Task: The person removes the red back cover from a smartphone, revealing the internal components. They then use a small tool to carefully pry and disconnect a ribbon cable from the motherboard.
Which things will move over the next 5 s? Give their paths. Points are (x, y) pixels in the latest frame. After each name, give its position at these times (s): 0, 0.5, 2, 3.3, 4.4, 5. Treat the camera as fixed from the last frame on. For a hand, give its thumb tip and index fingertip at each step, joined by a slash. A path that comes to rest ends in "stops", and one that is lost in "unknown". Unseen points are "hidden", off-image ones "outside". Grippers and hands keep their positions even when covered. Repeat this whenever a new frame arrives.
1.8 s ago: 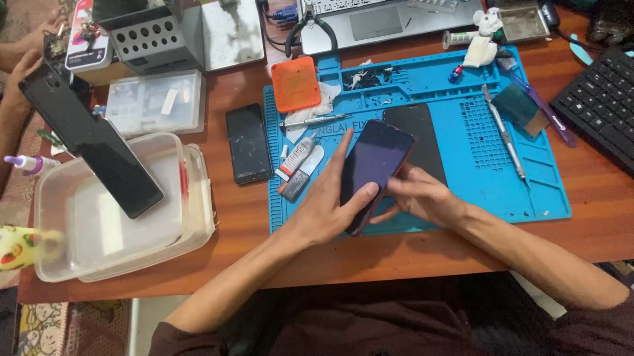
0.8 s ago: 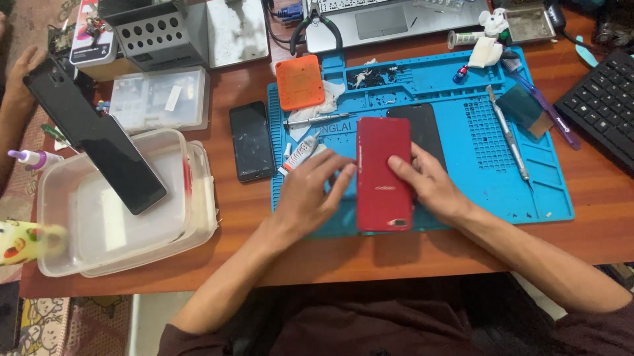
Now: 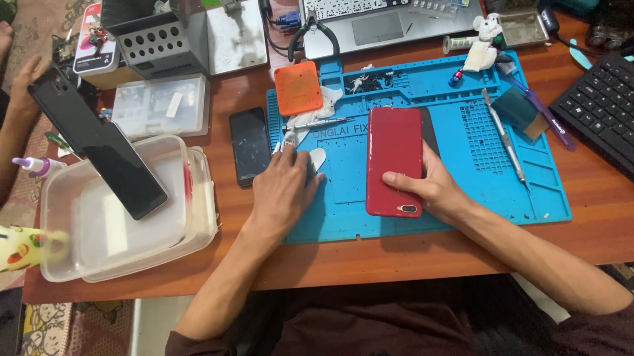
red smartphone body: (395, 162) (389, 162) (383, 168) (382, 168) (378, 176) (378, 183)
red back cover with grey inside: (395, 162) (389, 162) (383, 168) (382, 168) (378, 176) (378, 183)
flat metal pry tool with dark handle: (315, 162) hidden (374, 188) (369, 191) (362, 190) (349, 193)
left hand: (321, 175)/(307, 165) (324, 171)/(319, 167) (349, 175)/(347, 188) (349, 178)/(346, 190) (347, 173)/(344, 191) (341, 169)/(339, 188)
right hand: (384, 179)/(388, 143) (381, 183)/(386, 138) (376, 193)/(377, 139) (374, 193)/(377, 139) (370, 202)/(368, 149) (375, 205)/(365, 150)

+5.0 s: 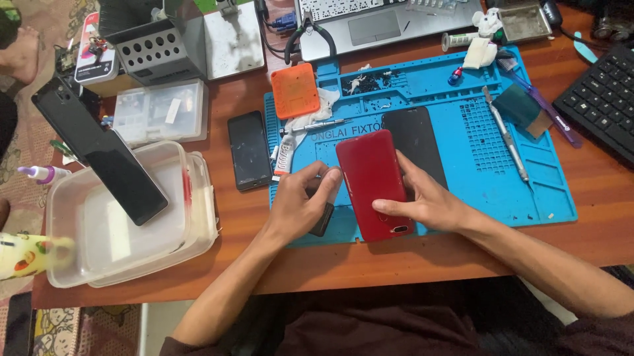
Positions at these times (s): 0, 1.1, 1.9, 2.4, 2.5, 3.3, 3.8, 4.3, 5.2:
red smartphone body: (375, 186) (380, 199) (382, 213) (386, 199) (386, 199) (386, 205) (378, 227) stops
red back cover with grey inside: (375, 186) (380, 199) (382, 213) (386, 199) (386, 199) (386, 205) (378, 227) stops
flat metal pry tool with dark handle: (325, 208) (319, 202) (329, 193) (315, 201) (316, 200) hidden hidden hidden hidden
left hand: (338, 173)/(336, 191) (330, 168)/(333, 190) (334, 172)/(334, 188) (322, 166)/(328, 175) (323, 167)/(329, 176) (337, 180)/(334, 189) (344, 186)/(338, 191) (343, 184)/(339, 195) (343, 180)/(335, 189)
right hand: (372, 208)/(362, 153) (378, 211)/(357, 169) (369, 216)/(358, 197) (377, 202)/(366, 179) (376, 201)/(367, 178) (371, 208)/(366, 192) (358, 233)/(358, 221) (362, 232)/(350, 185) (365, 230)/(357, 190)

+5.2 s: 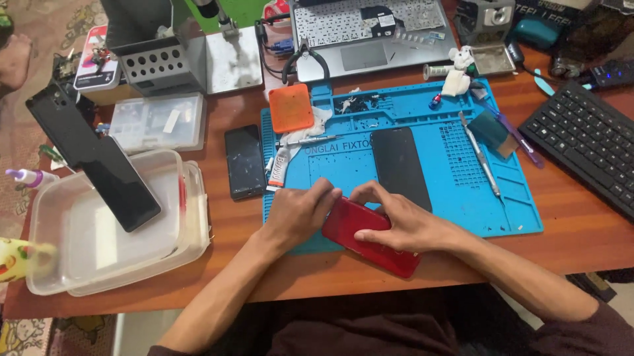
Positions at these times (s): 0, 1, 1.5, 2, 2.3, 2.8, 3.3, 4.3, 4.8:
red smartphone body: (371, 235) (377, 232) (378, 225) (381, 228) (378, 223) (377, 220) (374, 219) (387, 205) (424, 201)
red back cover with grey inside: (371, 235) (373, 236) (375, 233) (379, 243) (382, 245) (380, 247) (373, 247) (371, 216) (390, 197)
left hand: (337, 191)/(329, 199) (364, 215)/(352, 195) (359, 209)/(343, 198) (362, 216)/(343, 214) (364, 218)/(344, 219) (364, 225)/(341, 223) (359, 224)/(343, 221) (357, 203)/(348, 192) (380, 227)/(381, 170)
right hand: (356, 238)/(350, 201) (362, 233)/(364, 204) (367, 216)/(356, 177) (368, 220)/(343, 218) (371, 212)/(346, 213) (361, 210)/(344, 181) (368, 211)/(346, 211) (388, 223)/(362, 174) (375, 232)/(419, 166)

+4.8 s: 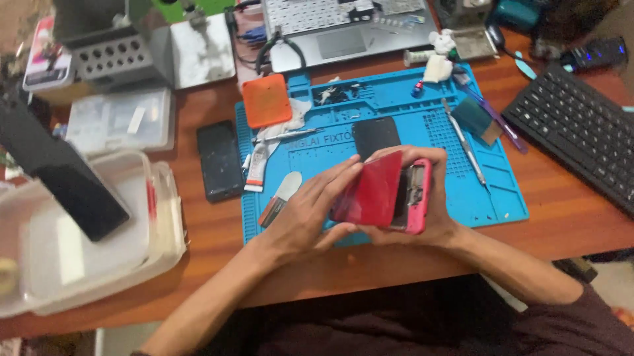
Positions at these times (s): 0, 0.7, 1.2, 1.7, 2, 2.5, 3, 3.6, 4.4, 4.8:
red smartphone body: (406, 196) (369, 197) (348, 174) (347, 220) (349, 208) (364, 175) (363, 175) (349, 189) stops
red back cover with grey inside: (371, 193) (317, 143) (231, 139) (268, 130) (185, 110) (262, 114) (286, 137) stops
left hand: (361, 225)/(360, 165) (314, 187)/(322, 171) (285, 154)/(299, 167) (307, 164)/(314, 178) (244, 135)/(265, 160) (262, 144)/(264, 169) (286, 163)/(289, 155) (319, 180)/(326, 191) (318, 189)/(328, 177) (326, 194)/(328, 172)
right hand: (356, 231)/(400, 159) (337, 218)/(401, 181) (342, 211)/(379, 145) (335, 224)/(325, 206) (338, 211)/(322, 190) (385, 150)/(344, 159) (391, 168)/(367, 158) (369, 173)/(340, 164) (372, 180)/(350, 180) (374, 175)/(343, 175)

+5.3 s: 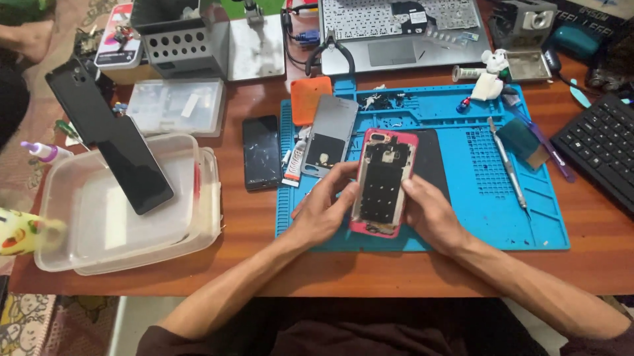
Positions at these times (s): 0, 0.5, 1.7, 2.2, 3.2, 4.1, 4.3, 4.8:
red smartphone body: (383, 183) (378, 190) (385, 191) (390, 181) (399, 171) (387, 186) (397, 174) (374, 200)
left hand: (357, 184)/(368, 165) (354, 177)/(359, 183) (363, 197)/(367, 183) (362, 193)/(370, 166) (367, 203)/(375, 163) (360, 182)/(366, 181) (367, 201)/(375, 161) (350, 171)/(350, 199)
right hand: (403, 179)/(383, 173) (395, 182)/(372, 181) (399, 185)/(373, 190) (405, 178)/(385, 179) (413, 163)/(393, 166) (398, 181)/(380, 179) (411, 169)/(392, 166) (387, 198)/(368, 193)

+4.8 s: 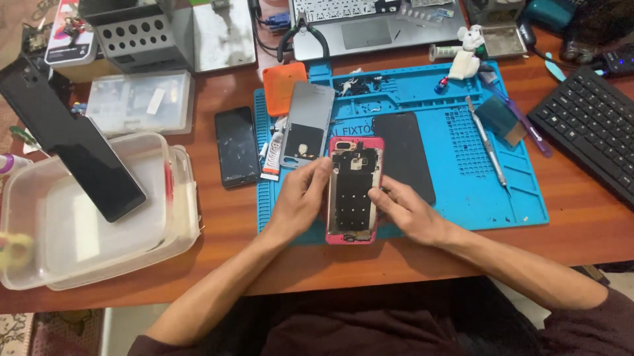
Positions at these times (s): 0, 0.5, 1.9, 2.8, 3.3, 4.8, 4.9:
red smartphone body: (355, 190) (371, 173) (357, 187) (369, 177) (366, 177) (387, 154) (380, 162)
left hand: (329, 162)/(331, 190) (348, 202)/(353, 164) (331, 162)/(337, 181) (360, 205)/(364, 147) (352, 195)/(360, 168) (320, 184)/(327, 190) (289, 153)/(301, 141)
right hand: (368, 187)/(349, 182) (384, 169)/(362, 163) (371, 183)/(350, 177) (384, 172)/(360, 161) (380, 173)/(358, 162) (405, 148)/(386, 142) (396, 156)/(379, 150)

